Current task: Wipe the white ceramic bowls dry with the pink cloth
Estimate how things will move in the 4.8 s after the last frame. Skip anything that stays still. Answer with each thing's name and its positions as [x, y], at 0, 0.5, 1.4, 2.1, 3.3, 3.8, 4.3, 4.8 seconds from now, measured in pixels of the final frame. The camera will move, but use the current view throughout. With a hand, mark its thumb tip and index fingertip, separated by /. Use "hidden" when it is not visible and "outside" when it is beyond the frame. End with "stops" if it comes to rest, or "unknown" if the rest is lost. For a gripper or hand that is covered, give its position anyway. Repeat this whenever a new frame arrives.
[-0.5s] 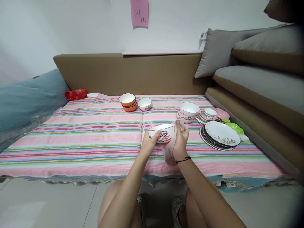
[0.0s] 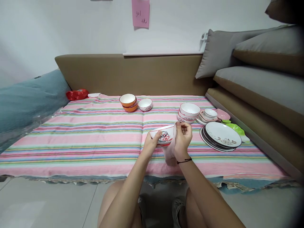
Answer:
pink cloth: [171, 146] [168, 147] [168, 141] [168, 147] [164, 146] [168, 148] [166, 147] [170, 152]
left hand: [162, 129]/[162, 132] [156, 127]/[158, 127] [157, 130]/[159, 131] [154, 128]/[161, 128] [150, 127]/[156, 127] [143, 126]/[156, 125] [156, 129]/[155, 131] [146, 125]/[163, 131]
right hand: [179, 122]/[180, 126] [168, 125]/[168, 114] [175, 121]/[169, 116] [177, 122]/[171, 116] [167, 128]/[167, 117] [181, 124]/[175, 117] [176, 125]/[169, 125] [182, 123]/[175, 122]

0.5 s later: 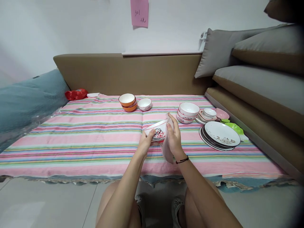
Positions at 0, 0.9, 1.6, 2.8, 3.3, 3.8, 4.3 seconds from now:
left hand: [155, 127]/[157, 127] [156, 129]/[159, 131] [153, 127]/[160, 128] [149, 126]/[156, 127] [142, 126]/[155, 124] [156, 129]/[155, 131] [145, 125]/[163, 131]
right hand: [167, 124]/[168, 114] [174, 121]/[168, 116] [176, 122]/[170, 115] [166, 127]/[166, 117] [180, 124]/[174, 116] [175, 125]/[168, 125] [181, 122]/[174, 122]

